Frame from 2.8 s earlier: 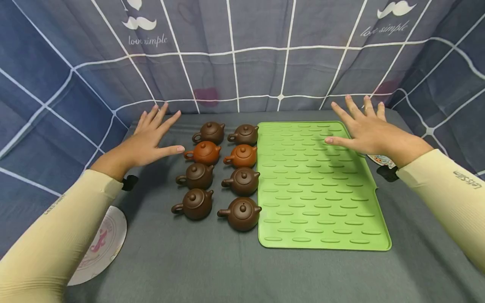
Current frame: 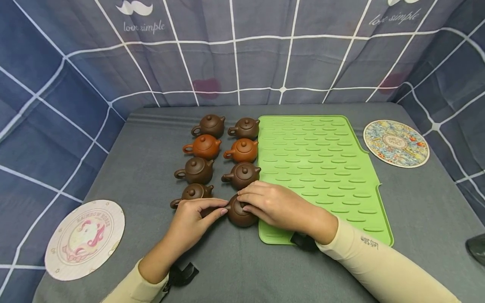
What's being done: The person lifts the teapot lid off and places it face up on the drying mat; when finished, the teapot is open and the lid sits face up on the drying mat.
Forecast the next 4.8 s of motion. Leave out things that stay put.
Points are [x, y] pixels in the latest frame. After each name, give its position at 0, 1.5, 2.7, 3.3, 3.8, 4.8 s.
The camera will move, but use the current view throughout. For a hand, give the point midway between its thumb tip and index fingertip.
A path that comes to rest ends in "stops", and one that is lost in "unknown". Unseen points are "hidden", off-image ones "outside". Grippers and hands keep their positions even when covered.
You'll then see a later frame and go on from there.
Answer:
dark brown teapot lid: [241, 205] [242, 205] [322, 173] [354, 175] [358, 192] [356, 212]
right hand: [239, 206] [241, 205] [324, 170] [357, 176] [358, 194] [357, 216]

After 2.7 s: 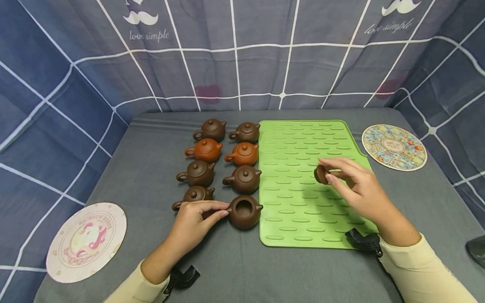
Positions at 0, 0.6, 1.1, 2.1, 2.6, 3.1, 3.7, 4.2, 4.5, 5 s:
dark brown teapot lid: [321, 174] [353, 176] [357, 193] [356, 213] stops
left hand: [227, 212] [227, 212] [226, 212] [227, 212] [227, 212] [227, 211] [228, 202] [229, 178] [230, 173] [229, 178]
right hand: [323, 172] [356, 177] [358, 195] [357, 217] [358, 204] [359, 193] [347, 191] [317, 182] [286, 176] [249, 172]

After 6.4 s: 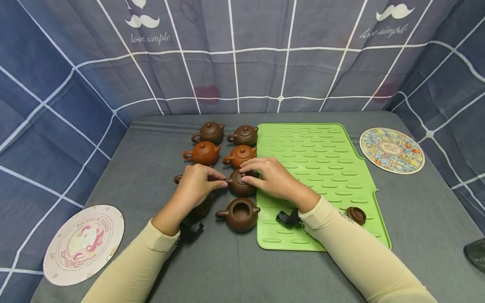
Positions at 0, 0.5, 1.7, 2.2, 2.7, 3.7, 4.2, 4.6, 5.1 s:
dark brown teapot lid: [243, 177] [243, 177] [245, 176] [301, 168] [344, 174] [343, 185] stops
right hand: [238, 177] [237, 176] [244, 174] [300, 169] [339, 173] [342, 185] [353, 177] [353, 171] [339, 167]

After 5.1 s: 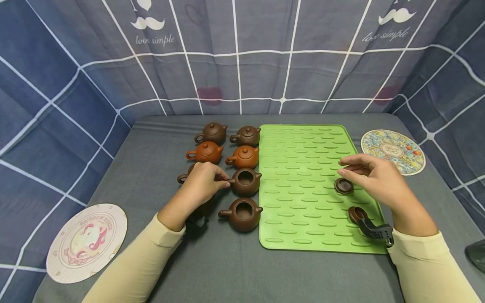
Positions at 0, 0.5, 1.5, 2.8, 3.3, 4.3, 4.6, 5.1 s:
orange clay teapot lid: [246, 151] [246, 151] [246, 151] [244, 153] [244, 153] [246, 145] [246, 145] [268, 145]
left hand: [228, 184] [230, 175] [228, 159] stops
right hand: [341, 168] [315, 161] [241, 145] [240, 150] [240, 150] [244, 140] [243, 136] [268, 144]

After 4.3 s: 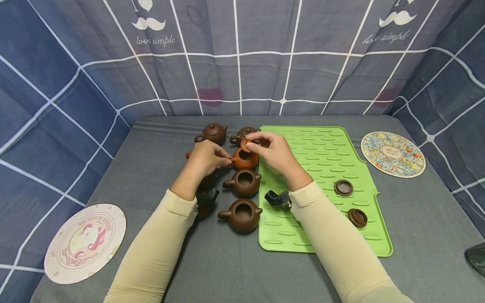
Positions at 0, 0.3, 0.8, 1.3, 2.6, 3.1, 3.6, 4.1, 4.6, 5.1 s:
orange clay teapot lid: [246, 146] [246, 146] [268, 146] [329, 148] [334, 163] stops
left hand: [228, 161] [228, 161] [228, 161] [229, 161] [229, 162] [228, 162] [228, 162] [224, 150] [225, 127] [233, 131]
right hand: [244, 141] [244, 137] [268, 146] [325, 149] [338, 156] [344, 152] [345, 151] [345, 146] [318, 138] [268, 124]

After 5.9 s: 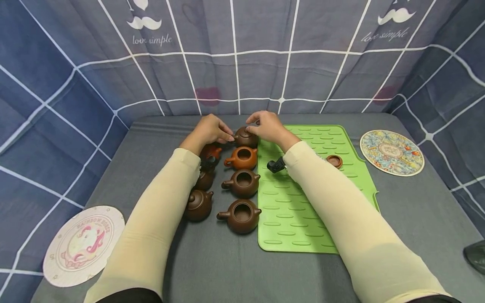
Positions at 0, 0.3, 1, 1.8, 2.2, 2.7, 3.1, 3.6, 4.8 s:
dark brown teapot lid: [246, 132] [246, 132] [246, 131] [275, 123] [302, 125] [330, 133] [329, 140] stops
right hand: [245, 125] [241, 128] [240, 129] [272, 118] [302, 122] [326, 133] [326, 140] [328, 139] [328, 131]

